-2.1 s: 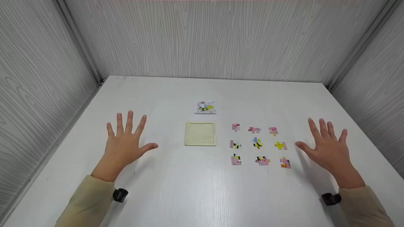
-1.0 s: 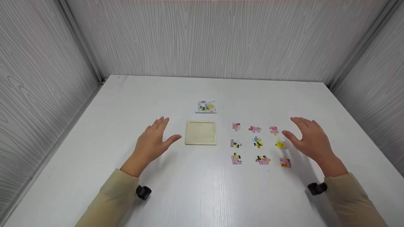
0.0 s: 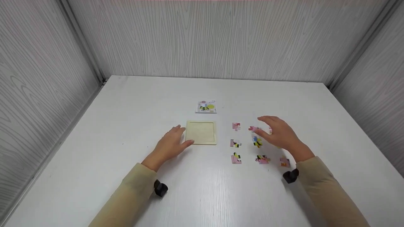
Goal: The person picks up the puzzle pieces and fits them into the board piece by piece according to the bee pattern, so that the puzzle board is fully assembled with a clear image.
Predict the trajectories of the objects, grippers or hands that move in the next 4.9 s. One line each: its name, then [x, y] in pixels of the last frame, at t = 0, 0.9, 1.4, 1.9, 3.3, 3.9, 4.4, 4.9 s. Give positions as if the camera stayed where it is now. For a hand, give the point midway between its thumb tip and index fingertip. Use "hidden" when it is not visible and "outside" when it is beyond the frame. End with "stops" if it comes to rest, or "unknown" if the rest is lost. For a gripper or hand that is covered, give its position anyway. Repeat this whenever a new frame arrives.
pink corner puzzle piece with red patch: [237, 126] [237, 126] [237, 126] [237, 126] [235, 126] [228, 124] [215, 123] [202, 126]

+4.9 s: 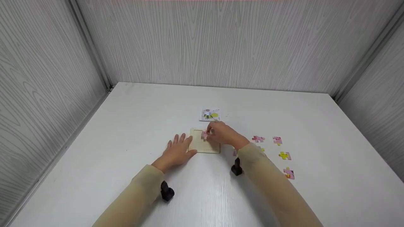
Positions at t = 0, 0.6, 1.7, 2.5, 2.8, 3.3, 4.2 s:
right hand: [204, 132] [197, 132] [198, 131] [209, 131] [215, 130] [228, 129] [250, 128]

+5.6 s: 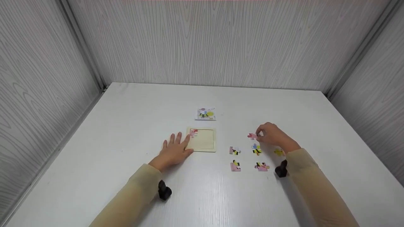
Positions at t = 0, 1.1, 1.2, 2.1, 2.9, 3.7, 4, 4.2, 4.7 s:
wide pink puzzle piece with side tabs: [254, 136] [247, 132] [245, 132] [225, 131] [209, 133] [200, 133] stops
right hand: [254, 134] [247, 130] [245, 129] [225, 128] [210, 131] [201, 132] stops

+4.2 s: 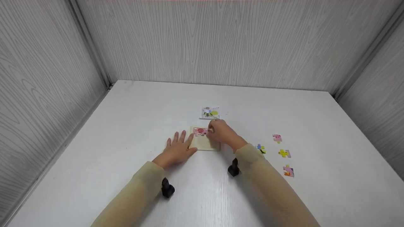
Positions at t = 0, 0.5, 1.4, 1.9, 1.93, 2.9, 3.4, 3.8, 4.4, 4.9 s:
right hand: [205, 129] [206, 129] [202, 129] [201, 130] [201, 130] [214, 129] [224, 129] [232, 127] [252, 130] [269, 131]

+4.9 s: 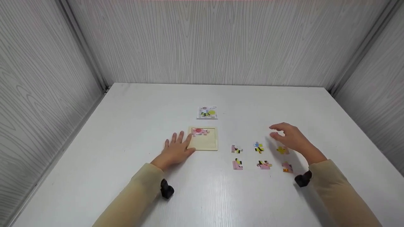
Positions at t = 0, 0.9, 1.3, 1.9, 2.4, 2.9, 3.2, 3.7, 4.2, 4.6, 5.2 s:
pink puzzle piece with yellow tab: [275, 135] [275, 135] [275, 135] [275, 136] [273, 134] [266, 131] [261, 130] [252, 128] [242, 128] [233, 129] [224, 130]
right hand: [266, 128] [273, 132] [274, 133] [274, 134] [272, 131] [265, 129] [261, 128] [251, 127] [241, 126] [232, 127] [223, 128]

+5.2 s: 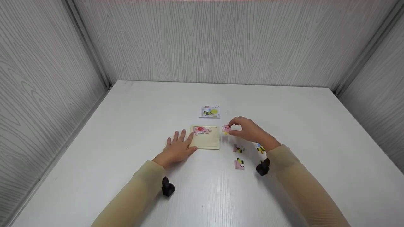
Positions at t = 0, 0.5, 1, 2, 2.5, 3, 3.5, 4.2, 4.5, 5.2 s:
pink puzzle piece with yellow tab: [226, 129] [219, 129] [215, 130] stops
right hand: [225, 127] [218, 127] [214, 127] [212, 129] [210, 128] [209, 129] [209, 129] [217, 132] [223, 135] [237, 146]

